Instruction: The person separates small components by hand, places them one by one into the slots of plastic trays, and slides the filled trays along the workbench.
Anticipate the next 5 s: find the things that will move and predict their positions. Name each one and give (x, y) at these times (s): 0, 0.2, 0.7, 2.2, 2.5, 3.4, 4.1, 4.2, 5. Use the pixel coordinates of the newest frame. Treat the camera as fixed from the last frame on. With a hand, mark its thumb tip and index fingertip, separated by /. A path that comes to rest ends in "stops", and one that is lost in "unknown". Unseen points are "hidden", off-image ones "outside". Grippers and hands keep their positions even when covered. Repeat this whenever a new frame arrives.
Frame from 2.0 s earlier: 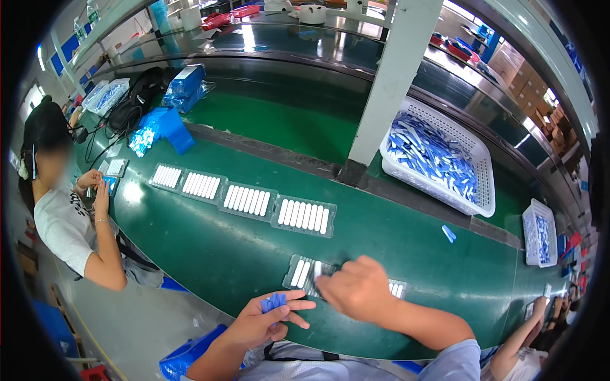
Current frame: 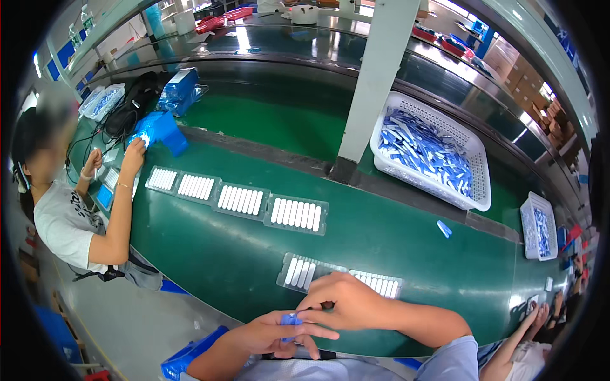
bunch of small blue components: (289, 324) (279, 314) (278, 308) (288, 315) (266, 307) (279, 315) (283, 315) stops
small blue and white component: (296, 318) (312, 299) hidden (317, 278) stops
small blue and white component: hidden hidden hidden (303, 305) (338, 268) (334, 282) (328, 284) stops
left hand: (301, 321)/(325, 318) (294, 317)/(317, 308) (295, 309)/(308, 303) (305, 322)/(326, 317) (277, 317)/(298, 295) (285, 323)/(314, 310) (289, 322)/(317, 310) (289, 321)/(316, 310) (301, 326)/(310, 322)
right hand: (308, 312)/(306, 300) (326, 289)/(322, 291) (327, 273)/(327, 271) (318, 296)/(321, 297) (353, 265)/(352, 264) (340, 276)/(340, 264) (332, 277)/(326, 262) (330, 275)/(326, 258) (335, 304)/(338, 295)

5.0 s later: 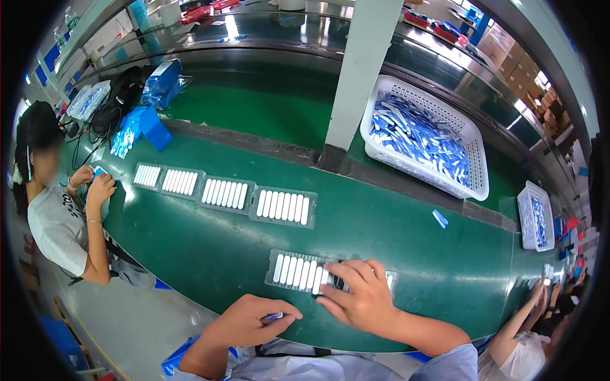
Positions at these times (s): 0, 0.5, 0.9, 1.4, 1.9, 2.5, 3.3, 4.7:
clear plastic slotted tray: (299, 273) (299, 273) (299, 273) (301, 273) (297, 272) (360, 234) (346, 228) (343, 228)
clear plastic slotted tray: (372, 283) (372, 283) (372, 283) (372, 296) (375, 292) (411, 255) (393, 250) (399, 247)
bunch of small blue components: (273, 317) (290, 304) (285, 315) (254, 285) (256, 282) hidden hidden hidden
small blue and white component: (292, 271) (292, 271) (292, 271) (291, 270) (287, 270) (354, 232) hidden hidden
small blue and white component: (305, 275) (305, 275) (305, 275) (305, 274) (301, 273) (365, 235) hidden hidden
small blue and white component: (317, 280) (317, 280) (317, 280) (319, 276) (314, 275) (375, 238) hidden hidden
left hand: (292, 324)/(301, 320) (294, 304)/(304, 280) (294, 313)/(304, 290) (276, 290)/(271, 259) (281, 289)/(262, 244) (343, 248)/(332, 209) (290, 217)/(305, 187) outside/(485, 371)
right hand: (326, 300)/(330, 291) (327, 294)/(330, 266) (343, 279)/(350, 259) (361, 259)/(367, 251) (368, 309)/(372, 262) (410, 271)/(421, 237) (402, 257)/(407, 227) (396, 261)/(408, 226)

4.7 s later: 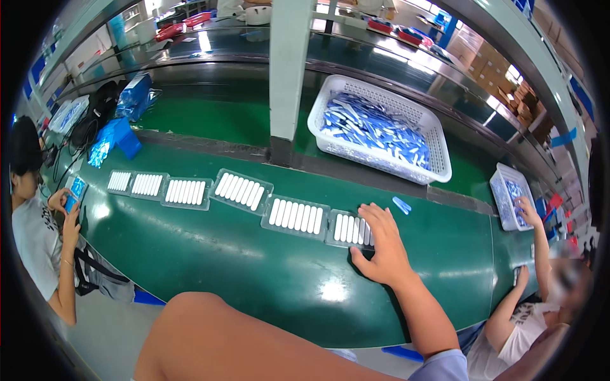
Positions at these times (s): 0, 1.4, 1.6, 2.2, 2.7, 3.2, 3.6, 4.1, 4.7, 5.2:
bunch of small blue components: hidden (235, 218) (238, 222) (279, 237) (284, 233) (289, 229) (290, 235) (316, 270) (320, 299) (328, 114)
left hand: (462, 376)/(477, 352) (251, 204)/(258, 209) (254, 209)/(261, 213) (293, 247)/(301, 229) (277, 222)/(292, 224) (301, 235)/(304, 228) (307, 230)/(309, 221) (344, 263)/(352, 258) (350, 301)/(361, 300) (356, 158)/(346, 155)
right hand: (357, 249)/(363, 212) (343, 249)/(345, 219) (344, 251)/(347, 220) (341, 271)/(377, 212) (386, 247)/(385, 252) (387, 245)/(388, 244) (353, 276)/(367, 223) (324, 362)/(308, 284) (313, 369)/(288, 338) (416, 135)/(426, 95)

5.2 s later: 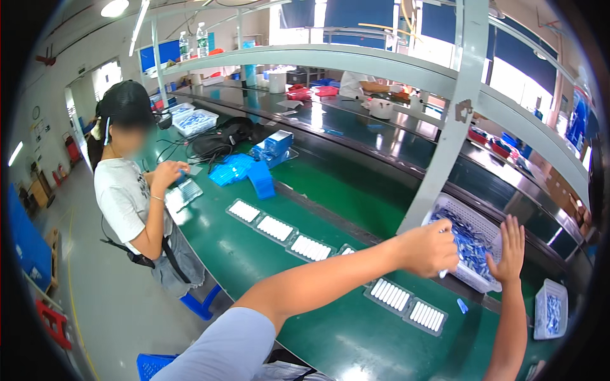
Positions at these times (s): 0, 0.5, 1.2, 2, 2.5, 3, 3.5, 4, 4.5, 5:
bunch of small blue components: (444, 231) (487, 212) (473, 226) (403, 269) (400, 280) (397, 290) (395, 298) (388, 298) (389, 303) (386, 305)
left hand: (451, 264)/(447, 261) (486, 220)/(482, 217) (481, 223)/(473, 239) (403, 262)/(397, 261) (394, 322)/(403, 305) (394, 312)/(402, 309) (400, 304)/(412, 305) (400, 300)/(407, 304) (395, 310)/(402, 314) (393, 310)/(395, 314)
right hand: (491, 254)/(505, 224) (506, 267)/(522, 248) (547, 283)/(548, 278) (489, 291)/(499, 286) (461, 290)/(476, 274) (391, 317)/(395, 296) (392, 312)/(405, 290) (388, 315)/(402, 289) outside outside

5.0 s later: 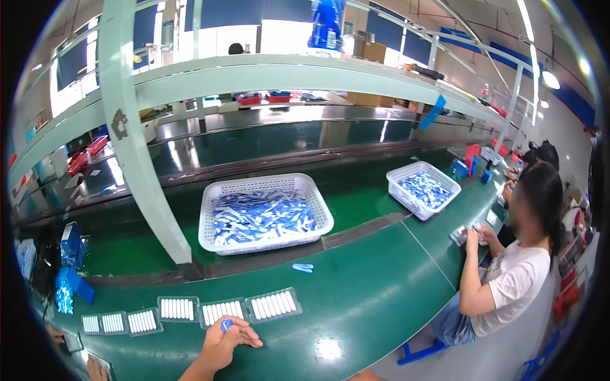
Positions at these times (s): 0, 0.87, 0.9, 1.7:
right hand: (342, 374)/(342, 366) (354, 380)/outside outside outside/(375, 379)

